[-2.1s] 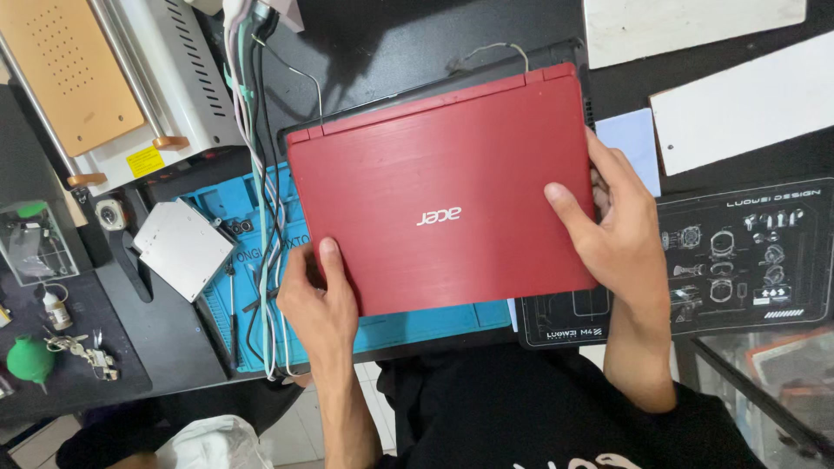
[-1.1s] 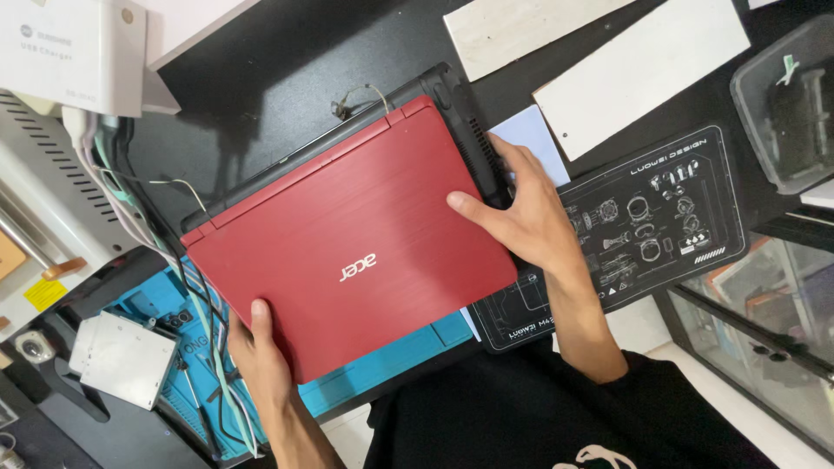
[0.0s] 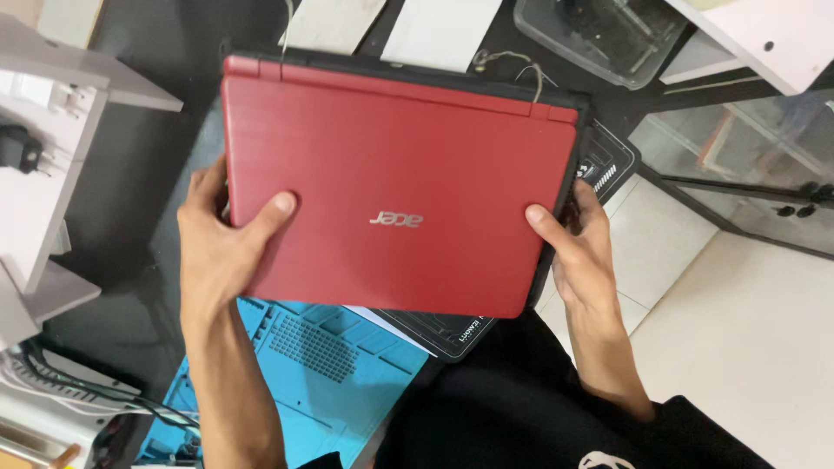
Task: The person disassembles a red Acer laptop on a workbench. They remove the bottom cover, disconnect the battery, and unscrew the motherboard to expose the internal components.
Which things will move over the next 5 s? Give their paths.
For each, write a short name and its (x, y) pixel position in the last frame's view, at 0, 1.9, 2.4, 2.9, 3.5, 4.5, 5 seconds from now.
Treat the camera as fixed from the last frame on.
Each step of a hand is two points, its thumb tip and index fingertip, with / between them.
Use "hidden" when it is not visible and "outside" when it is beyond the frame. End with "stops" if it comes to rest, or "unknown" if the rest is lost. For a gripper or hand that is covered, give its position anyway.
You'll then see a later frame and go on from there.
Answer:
red Acer laptop with black underside: (396, 190) (520, 30) (459, 53) (450, 94) (292, 328) (306, 385) outside
large black laptop: (417, 76) (525, 111) (271, 252) stops
right hand: (534, 207)/(546, 174) (616, 109)/(645, 51) (610, 109)/(601, 77) (575, 117)/(576, 77) (345, 250)/(326, 218) (393, 401)/(357, 332) outside

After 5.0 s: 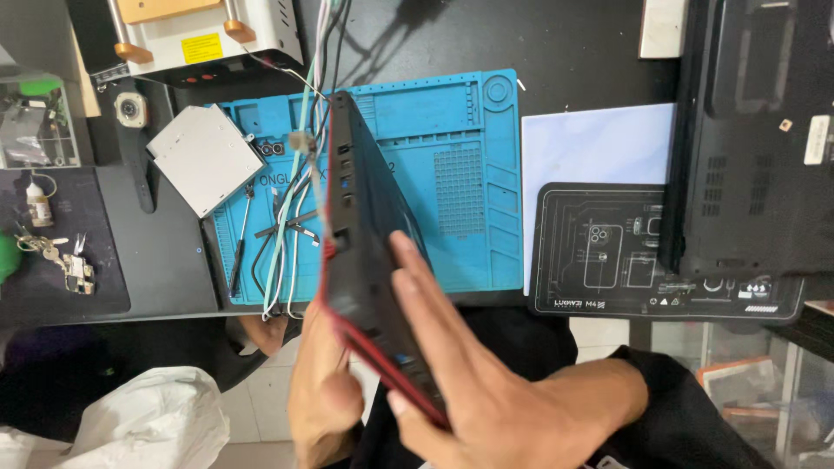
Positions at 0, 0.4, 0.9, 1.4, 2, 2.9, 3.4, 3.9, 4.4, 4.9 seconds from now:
red Acer laptop with black underside: (371, 261) (267, 264) (384, 221) (502, 143) (496, 150) (502, 150) (496, 148) (501, 129) (509, 134) (506, 152)
left hand: (367, 309)/(328, 216) (246, 356)/(203, 315) (295, 249)/(276, 218) (412, 124)/(396, 98) (416, 128)/(379, 108) (418, 128)/(382, 104) (397, 119)/(373, 85) (411, 101)/(374, 63) (412, 83)/(388, 51) (334, 153)/(330, 148)
right hand: (396, 397)/(414, 273) (361, 256)/(373, 182) (491, 197)/(506, 160) (593, 160)/(631, 122) (589, 99)/(612, 58) (593, 91)/(599, 63) (622, 86)/(625, 56) (627, 61)/(629, 31) (616, 42)/(621, 24) (615, 60)/(622, 44)

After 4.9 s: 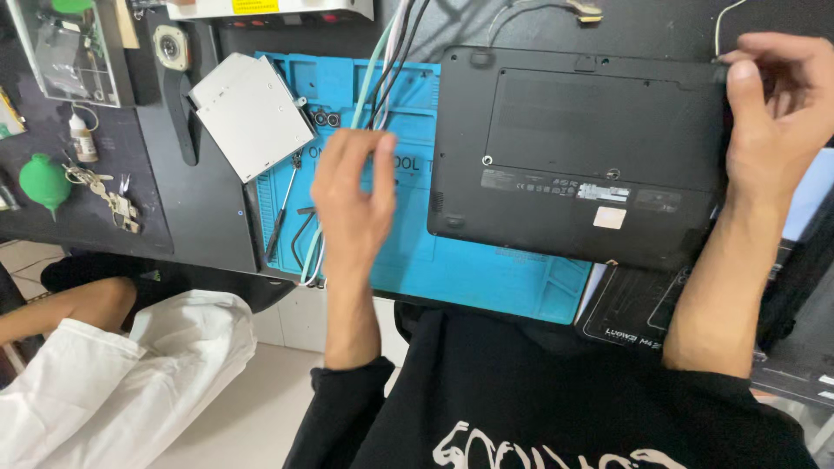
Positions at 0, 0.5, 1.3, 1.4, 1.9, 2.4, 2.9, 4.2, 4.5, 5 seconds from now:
red Acer laptop with black underside: (573, 154) (577, 153) (564, 139) (564, 139) (564, 139) (564, 139) (564, 139) (562, 127) (563, 136) (559, 144)
black-handled screwdriver: (283, 208) (284, 210) (367, 197) (424, 173) (517, 107) (546, 37) (531, 56) (404, 36) (376, 26) (353, 107)
left hand: (388, 142)/(383, 136) (285, 224)/(268, 211) (353, 211)/(345, 194) (405, 193)/(400, 173) (497, 120)/(490, 92) (514, 48)/(520, 15) (499, 60)/(504, 27) (381, 39)/(382, 44) (354, 38)/(353, 42) (331, 126)/(331, 126)
right hand: (739, 65)/(752, 46) (741, 64)/(757, 44) (558, 142)/(564, 97) (565, 152)/(570, 97) (616, 126)/(629, 103) (649, 76)/(659, 51) (627, 94)/(642, 72) (704, 71)/(711, 24) (646, 122)/(690, 44) (611, 127)/(682, 38)

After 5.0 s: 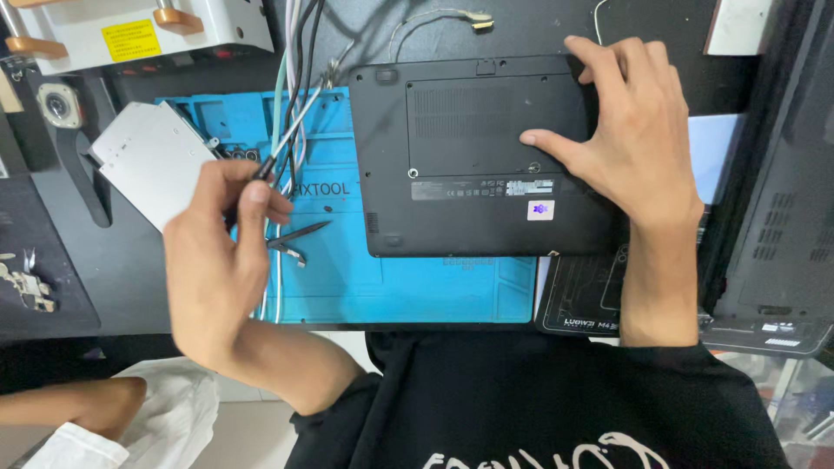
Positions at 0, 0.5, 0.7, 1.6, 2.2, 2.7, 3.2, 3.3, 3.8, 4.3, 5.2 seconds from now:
red Acer laptop with black underside: (489, 159) (486, 147) (479, 145) (483, 138) stops
black-handled screwdriver: (275, 156) (321, 187) (325, 190) (537, 257) (583, 257) (610, 249) hidden hidden hidden hidden hidden
left hand: (253, 181)/(254, 180) (318, 209)/(307, 209) (327, 208)/(315, 212) (484, 283)/(512, 251) (535, 308)/(525, 296) (569, 292)/(552, 286) (583, 286)/(563, 276) (582, 286)/(560, 280) (586, 279)/(563, 286) (592, 277)/(586, 266) (594, 282)/(577, 268)
right hand: (533, 137)/(577, 52) (543, 128)/(591, 33) (535, 127)/(588, 33) (552, 107)/(598, 69) unknown

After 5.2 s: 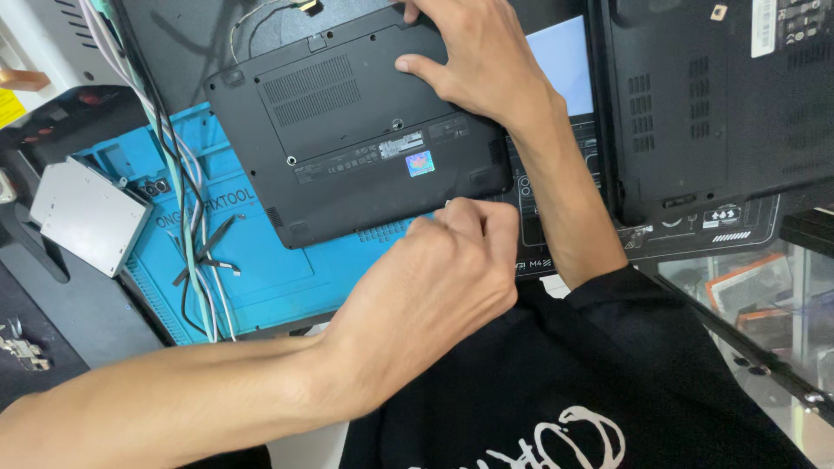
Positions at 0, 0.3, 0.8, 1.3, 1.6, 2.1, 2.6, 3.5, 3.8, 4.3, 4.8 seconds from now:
red Acer laptop with black underside: (362, 125) (362, 127) (363, 127) (359, 128) (359, 129) (373, 139) (373, 139) (373, 139) (373, 139) (359, 139) (362, 134)
black-handled screwdriver: hidden hidden hidden hidden hidden (236, 196) (282, 211) (247, 252) (241, 239) stops
left hand: (448, 246)/(428, 237) (443, 244)/(423, 235) (430, 239)/(420, 232) (421, 241)/(411, 232) (394, 255)/(379, 258) (218, 211)/(199, 215) (272, 227)/(260, 221) (262, 271)/(255, 278) (265, 225)/(248, 223) (419, 75)/(395, 18) (453, 62)/outside
right hand: (408, 67)/(420, 23) (409, 67)/(415, 16) (407, 66)/(405, 9) (406, 68)/(418, 24) (407, 68)/(416, 21) (370, 147)/(344, 118) (364, 154)/(358, 139) (409, 102)/(392, 7) (414, 105)/outside (434, 80)/outside (509, 18)/outside

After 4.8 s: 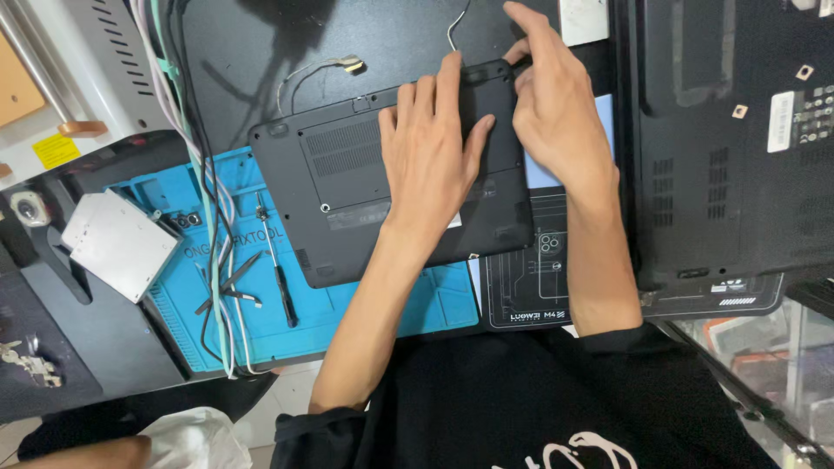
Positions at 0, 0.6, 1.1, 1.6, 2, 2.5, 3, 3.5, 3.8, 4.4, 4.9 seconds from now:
left hand: (488, 119)/(450, 50) (515, 100)/(449, 30) (511, 98)/(450, 29) (501, 98)/(445, 28) (506, 93)/(445, 25) (511, 87)/(451, 14) (509, 89)/(456, 14) (508, 102)/(454, 29) (517, 106)/(454, 35) (506, 95)/(457, 33) (513, 95)/(455, 28)
right hand: (539, 86)/(517, 7) (533, 70)/(530, 11) (527, 61)/(522, 16) (502, 68)/(516, 26) (499, 64)/(515, 21) (503, 64)/(522, 18) (507, 63)/(524, 18) (506, 67)/(519, 22) (504, 67)/(521, 26) stops

